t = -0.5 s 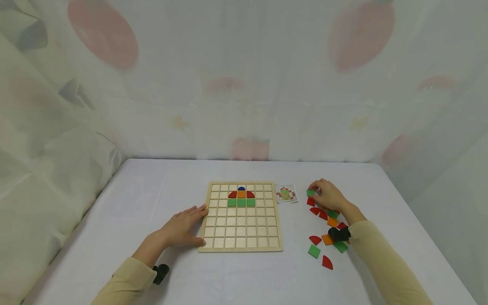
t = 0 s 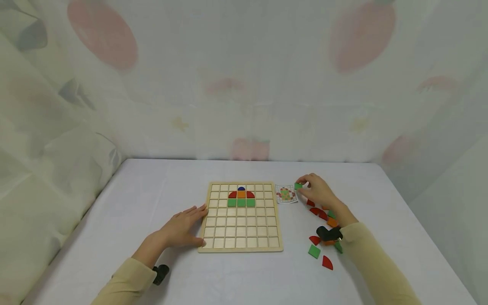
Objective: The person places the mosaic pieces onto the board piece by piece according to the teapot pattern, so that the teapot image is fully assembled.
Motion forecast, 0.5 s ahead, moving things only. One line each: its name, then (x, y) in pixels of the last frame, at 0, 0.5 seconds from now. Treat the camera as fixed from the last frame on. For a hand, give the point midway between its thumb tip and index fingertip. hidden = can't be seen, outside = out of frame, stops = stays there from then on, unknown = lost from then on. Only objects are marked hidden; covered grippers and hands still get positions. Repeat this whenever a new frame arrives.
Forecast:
green square tile: (298, 186) (277, 190)
right hand: (293, 188) (271, 191)

